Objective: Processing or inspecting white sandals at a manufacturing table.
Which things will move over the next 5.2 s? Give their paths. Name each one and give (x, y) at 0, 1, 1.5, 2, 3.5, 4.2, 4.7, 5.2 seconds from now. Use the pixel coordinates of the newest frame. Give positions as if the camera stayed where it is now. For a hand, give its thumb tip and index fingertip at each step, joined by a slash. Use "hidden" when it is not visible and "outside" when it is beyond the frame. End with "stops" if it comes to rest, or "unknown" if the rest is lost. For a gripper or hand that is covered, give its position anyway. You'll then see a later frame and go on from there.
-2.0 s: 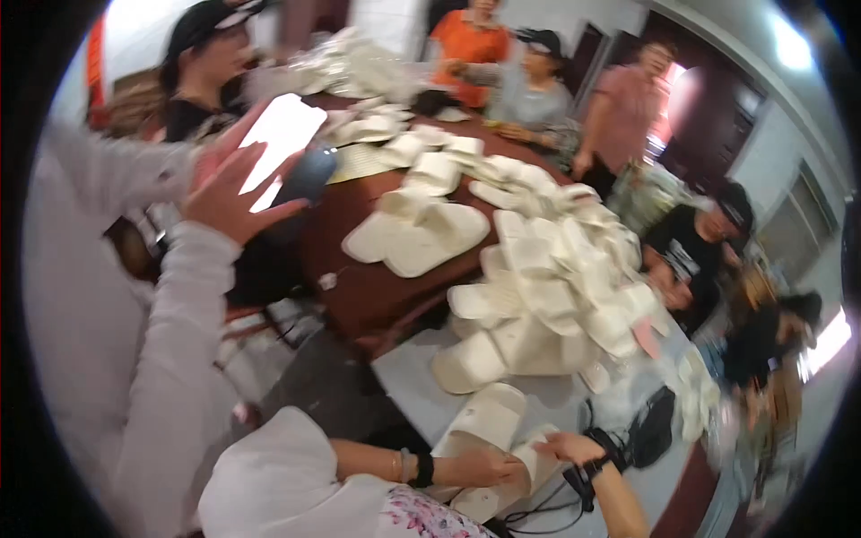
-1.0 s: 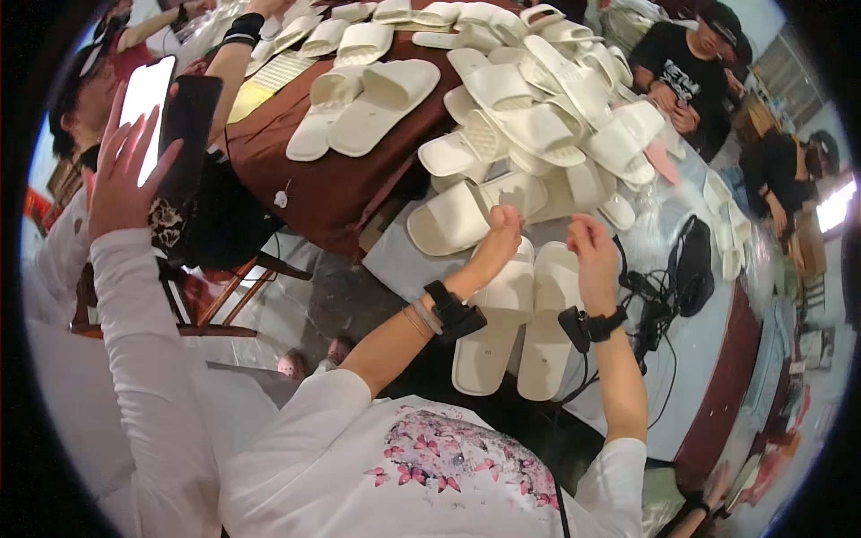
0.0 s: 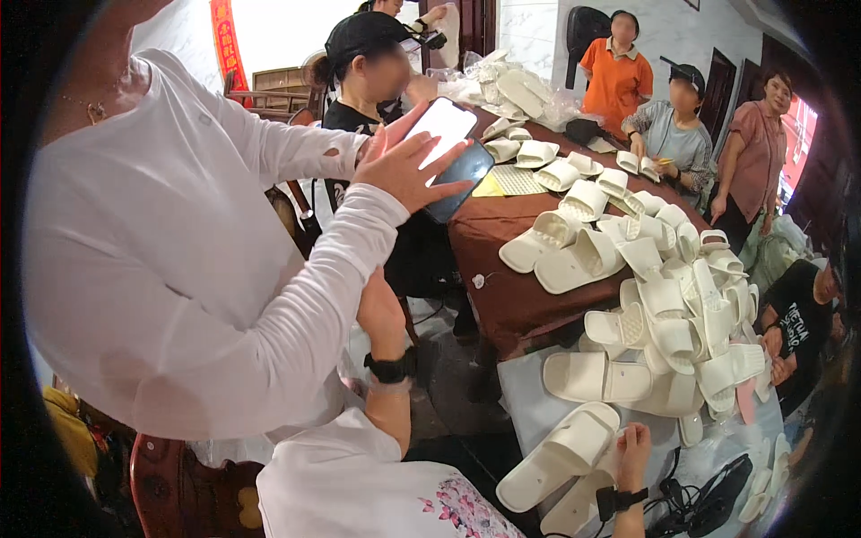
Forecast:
left hand: (375, 275)/(363, 263) (640, 437)/(644, 432) (626, 425)/(629, 423) (624, 430)/(625, 429) (635, 428)/(631, 429) (635, 429)/(630, 427) (628, 442)/(626, 441) (626, 441)/(624, 441)
right hand: (632, 426)/(631, 428) (650, 441)/(647, 437) (642, 434)/(637, 428) (635, 437)/(635, 430) (658, 439)/(657, 438) (652, 434)/(650, 431) (633, 449)/(633, 446) (637, 453)/(637, 451)

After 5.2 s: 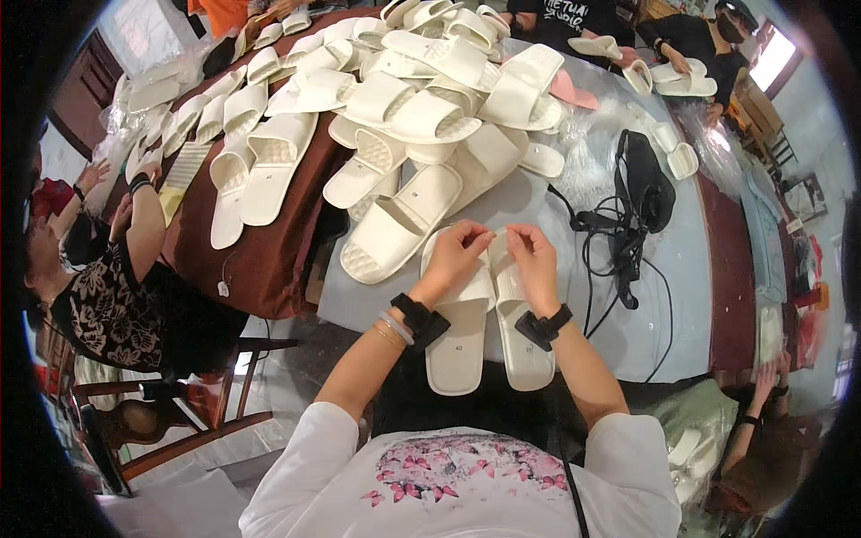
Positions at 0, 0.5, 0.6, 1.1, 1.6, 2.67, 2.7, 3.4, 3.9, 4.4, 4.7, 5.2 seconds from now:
right hand: (513, 234)/(510, 231) (499, 244)/(498, 241) (501, 240)/(501, 237) (504, 244)/(503, 240) (505, 244)/(503, 241) (504, 243)/(503, 241) (504, 242)/(504, 240) (499, 252)/(499, 248) (501, 241)/(500, 239) (500, 243)/(499, 238) (508, 239)/(508, 236) (503, 245)/(503, 242)

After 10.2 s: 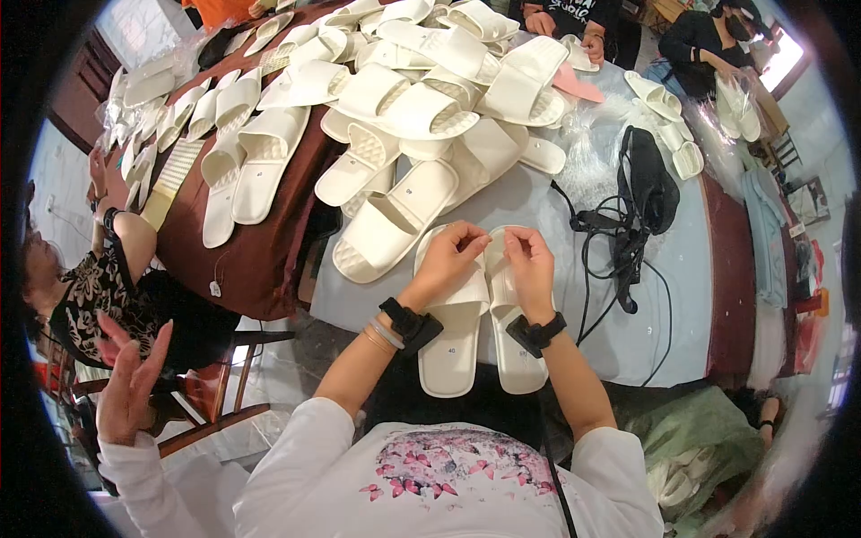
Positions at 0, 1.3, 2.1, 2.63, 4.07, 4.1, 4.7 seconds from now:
thin clear plastic tag fastener: (496, 235) (500, 223) (487, 223) (503, 220) (472, 218) stops
left hand: (484, 242)/(482, 242) (478, 225)/(479, 224) (477, 228)/(475, 227) (492, 223)/(491, 223) (463, 222)/(464, 223) stops
right hand: (510, 238)/(508, 234) (521, 224)/(515, 221) (498, 221)/(494, 218) (515, 216)/(511, 210) (477, 219)/(474, 214) stops

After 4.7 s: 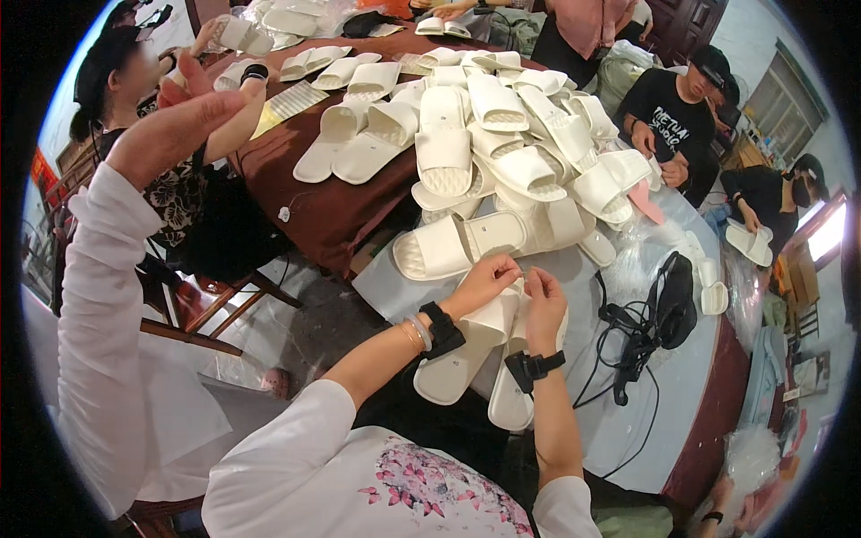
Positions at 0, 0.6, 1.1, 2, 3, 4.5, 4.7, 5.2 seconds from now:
white slide sandal: (467, 344) (467, 344) (467, 344) (467, 344) (467, 344) (611, 286) (714, 317) (699, 371)
white slide sandal: (521, 366) (521, 366) (521, 366) (521, 366) (521, 366) (626, 358) (701, 379) (692, 428)
thin clear plastic tag fastener: (523, 273) (524, 274) (523, 273) (527, 273) (539, 275) (718, 318) hidden hidden
left hand: (517, 273)/(517, 274) (517, 275)/(516, 276) (519, 274)/(517, 275) (518, 273)/(518, 274) (534, 277)/(532, 278) (474, 258)/(481, 260) (463, 298)/(444, 300) (477, 306)/(501, 293)
right hand: (529, 276)/(529, 271) (532, 276)/(530, 273) (536, 277)/(532, 273) (536, 276)/(533, 274) (547, 281)/(542, 276) (727, 335)/(728, 328) (797, 370)/(794, 361) (650, 305)/(655, 281)

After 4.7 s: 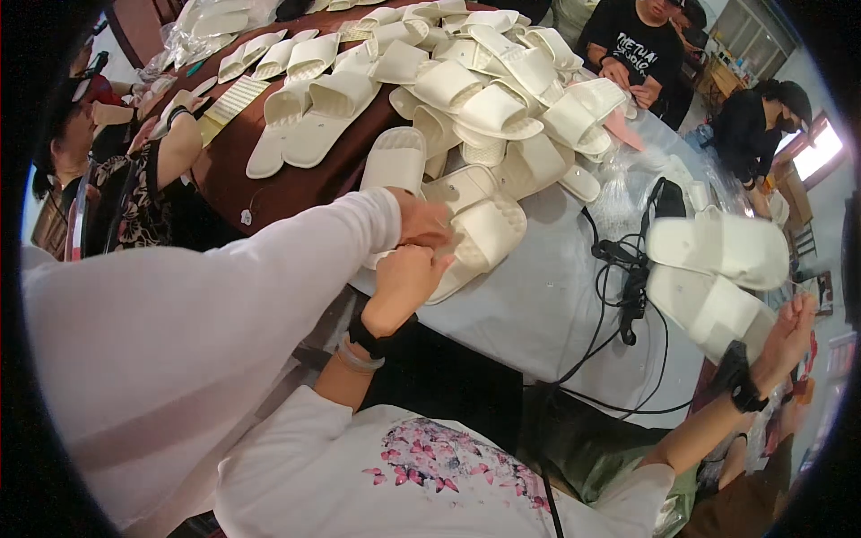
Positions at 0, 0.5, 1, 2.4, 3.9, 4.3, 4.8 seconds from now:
white slide sandal: (717, 249) (711, 313) stops
white slide sandal: (710, 313) (709, 374) stops
white slide sandal: (474, 249) (474, 249) (507, 268) (534, 292) stops
white slide sandal: (393, 175) (393, 175) (463, 215) (476, 272) (481, 266) (481, 266) (489, 256)
thin clear plastic tag fastener: hidden hidden hidden hidden (574, 371) (516, 356) (518, 241)
left hand: (449, 260)/(431, 264) (467, 264)/(490, 246) (434, 241)/(420, 218) (460, 270)/(474, 240) (413, 247)/(435, 252) (457, 315)/(464, 333) (490, 254)/(496, 257)
right hand: (808, 305)/(805, 294) (649, 240)/(651, 215) (528, 247)/(536, 198) (594, 215)/(593, 213) (603, 347)/(595, 365) (593, 293)/(584, 284) (533, 215)/(535, 220)

